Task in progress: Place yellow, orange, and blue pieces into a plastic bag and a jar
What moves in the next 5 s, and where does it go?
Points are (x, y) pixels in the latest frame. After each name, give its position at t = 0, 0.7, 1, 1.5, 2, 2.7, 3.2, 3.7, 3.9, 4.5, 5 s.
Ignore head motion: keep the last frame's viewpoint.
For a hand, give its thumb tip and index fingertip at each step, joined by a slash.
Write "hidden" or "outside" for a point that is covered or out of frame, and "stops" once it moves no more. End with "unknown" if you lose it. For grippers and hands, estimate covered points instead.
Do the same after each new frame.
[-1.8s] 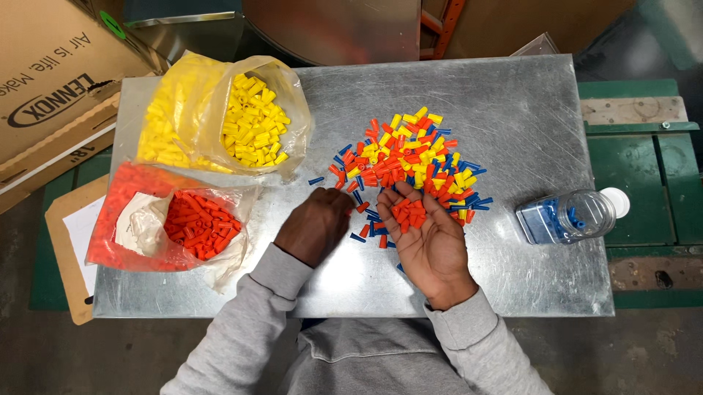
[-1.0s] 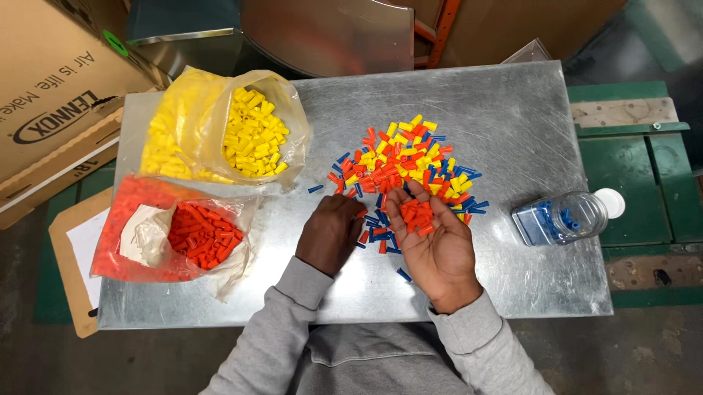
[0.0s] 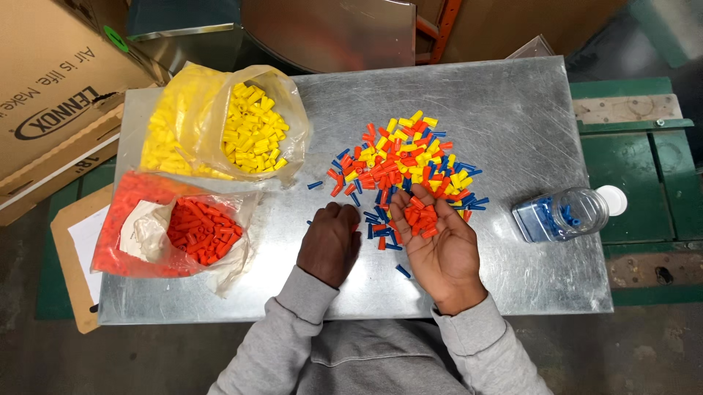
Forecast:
handful of orange pieces: (421, 217) (458, 219) (455, 221) (451, 223) (426, 236) (446, 228) (448, 229) (431, 244) (432, 235) (458, 230) (454, 228)
left hand: (354, 234)/(354, 223) (400, 248)/(409, 233) (401, 243)/(407, 231) (388, 246)/(399, 236) (411, 227)/(421, 221) (381, 193)/(398, 179) (378, 190)/(389, 172) (432, 241)/(451, 227) (419, 227)/(435, 209) (388, 205)/(404, 193) (383, 198)/(394, 189)
right hand: (442, 201)/(416, 185) (482, 205)/(456, 185) (481, 207)/(454, 188) (476, 209)/(449, 191) (450, 216)/(424, 203) (473, 215)/(444, 197) (473, 216)/(446, 198) (443, 217)/(429, 208) (449, 215)/(433, 206) (478, 216)/(458, 200) (474, 215)/(453, 199)

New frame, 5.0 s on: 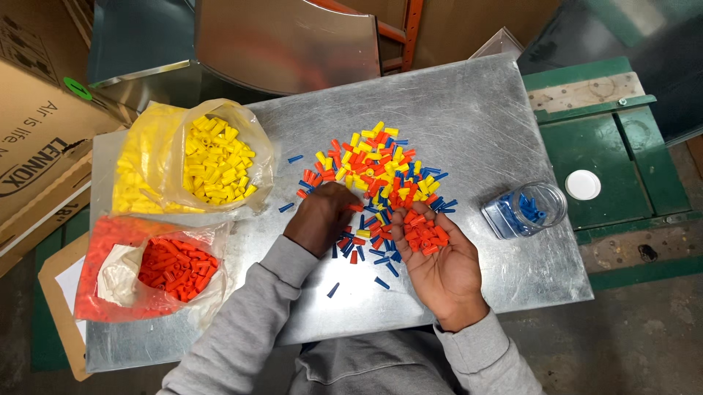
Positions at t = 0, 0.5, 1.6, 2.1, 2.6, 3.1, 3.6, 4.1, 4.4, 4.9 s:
plastic bag of orange pieces: (152, 269) (152, 269) (129, 276) (138, 277) (155, 270) stops
handful of orange pieces: (424, 233) (401, 246) (175, 250) hidden hidden hidden hidden hidden hidden hidden
handful of blue pieces: hidden hidden hidden hidden hidden hidden hidden (305, 252) (271, 241) (314, 265)
left hand: (353, 211)/(363, 201) (385, 246)/(399, 228) (122, 290)/(98, 292) (119, 294)/(95, 298) (166, 319)/(161, 311) (287, 251)/(288, 246) (284, 254)/(294, 240) (308, 254)/(307, 252) (270, 243)/(273, 241) (301, 258)/(310, 256)
right hand: (442, 218)/(420, 205) (408, 221)/(386, 211) (186, 228)/(169, 219) (165, 248)/(151, 245) (277, 237)/(276, 235) (339, 299)/(339, 291) (329, 300)/(323, 285) (358, 259)/(345, 255) (333, 257)/(349, 255) (417, 273)/(398, 278)

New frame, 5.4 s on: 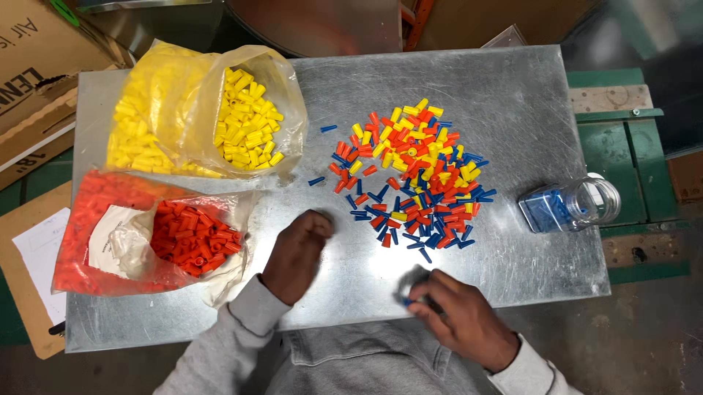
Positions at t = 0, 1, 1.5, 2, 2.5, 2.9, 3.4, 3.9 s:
handful of blue pieces: (342, 245) (340, 244) (336, 244) (352, 234) (317, 223) (290, 230) (293, 236) (318, 250)
left hand: (325, 235)/(334, 239) (334, 224)/(356, 218) (330, 223)/(353, 222) (348, 212)/(369, 208) (304, 199)/(320, 203) (270, 202)/(288, 195) (271, 211)/(294, 208) (301, 220)/(323, 209)
right hand: (413, 308)/(414, 304) (416, 262)/(433, 234) (404, 246)/(408, 226) (389, 225)/(394, 212) (419, 270)/(416, 252) (449, 244)/(428, 228) (394, 243)/(398, 241) (313, 253)/(301, 239)

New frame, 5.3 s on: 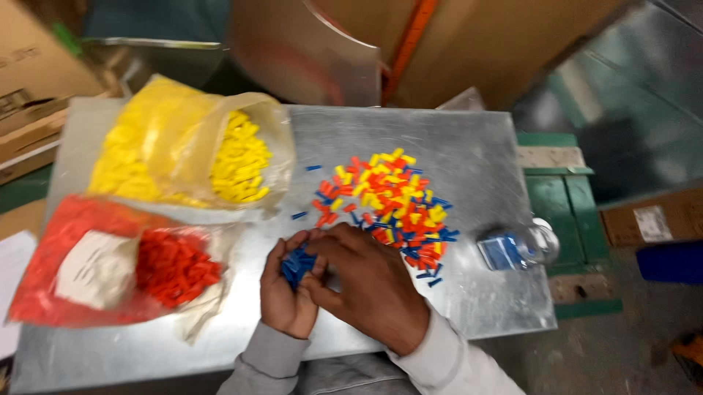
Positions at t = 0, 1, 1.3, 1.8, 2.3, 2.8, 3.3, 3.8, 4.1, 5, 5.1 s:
clear plastic jar: (517, 247) (458, 227) (459, 230) (476, 245) (527, 252) stops
handful of blue pieces: (297, 264) (423, 180) (458, 199) hidden hidden hidden hidden hidden hidden hidden hidden
handful of blue pieces: hidden hidden hidden hidden hidden hidden (426, 310) (452, 305) (452, 300) (445, 301) (454, 297)
left hand: (285, 240)/(304, 235) (410, 146)/(435, 168) (454, 156)/(472, 185) (526, 207)/(546, 199) (315, 205)/(317, 198) (361, 255)/(364, 247) (380, 284)/(374, 275) (393, 240)/(405, 228) (388, 235)/(392, 229) (446, 283)/(444, 268) (424, 258)/(425, 250)
right hand: (320, 280)/(314, 252) (445, 249)/(477, 206) (444, 242)/(475, 204) (451, 240)/(482, 215) (500, 254)/(556, 244) (452, 300)/(422, 283) (452, 292)/(411, 277) (481, 294)/(446, 277) (482, 290)/(445, 274) (463, 278)/(441, 267) (478, 283)/(446, 267)

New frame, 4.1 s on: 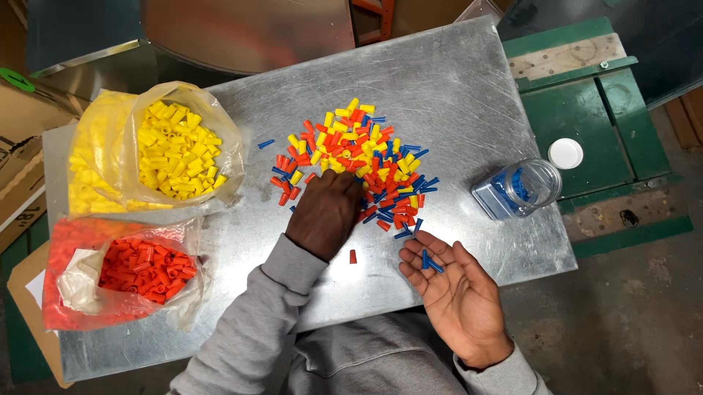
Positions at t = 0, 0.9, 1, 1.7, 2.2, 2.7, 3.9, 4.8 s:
handful of blue pieces: (431, 261) (421, 263) (434, 256) (441, 250) (430, 255) (448, 252) (466, 271) (479, 251)
yellow plastic piece: hidden (420, 254) (437, 250) (443, 239) (432, 223) hidden (426, 226) (426, 226)
left hand: (358, 202)/(361, 194) (407, 246)/(405, 231) (388, 221)/(389, 213) (384, 215)/(380, 212) (372, 210)/(371, 207) (410, 233)/(413, 228) (419, 227)/(415, 227) (430, 181)/(430, 179)
right hand: (461, 245)/(422, 234) (438, 235)/(415, 227) (456, 238)/(424, 225) (450, 239)/(426, 212) (446, 234)/(417, 214) (473, 237)/(445, 225) (490, 253)/(450, 246) (504, 231)/(460, 228)

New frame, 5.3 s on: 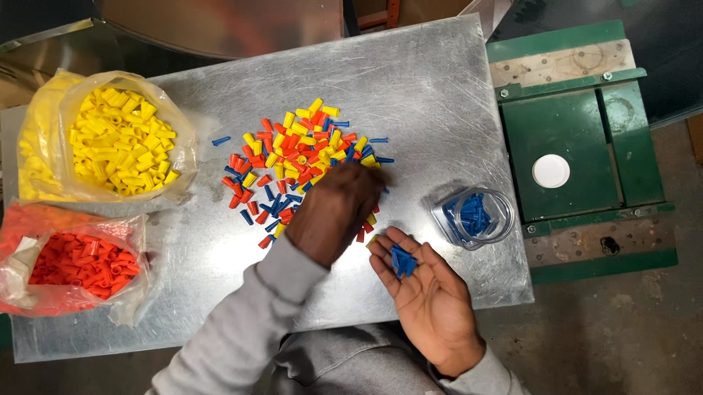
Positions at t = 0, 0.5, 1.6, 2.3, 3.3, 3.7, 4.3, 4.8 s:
handful of blue pieces: (402, 260) (384, 254) (388, 264) (358, 259) (351, 270) (340, 269) (331, 268) (327, 264)
left hand: (375, 197)/(385, 190) (376, 233)/(382, 222) (377, 240)/(383, 230) (307, 244)/(310, 248) (283, 207)/(278, 204) (275, 213)/(278, 208) (223, 173)/(226, 164) (231, 167)/(229, 171)
right hand: (426, 245)/(390, 230) (385, 226)/(364, 216) (396, 240)/(376, 225) (371, 240)/(348, 233) (362, 251)/(339, 244) (352, 247)/(328, 239) (342, 245)/(318, 237) (338, 242)/(313, 234)

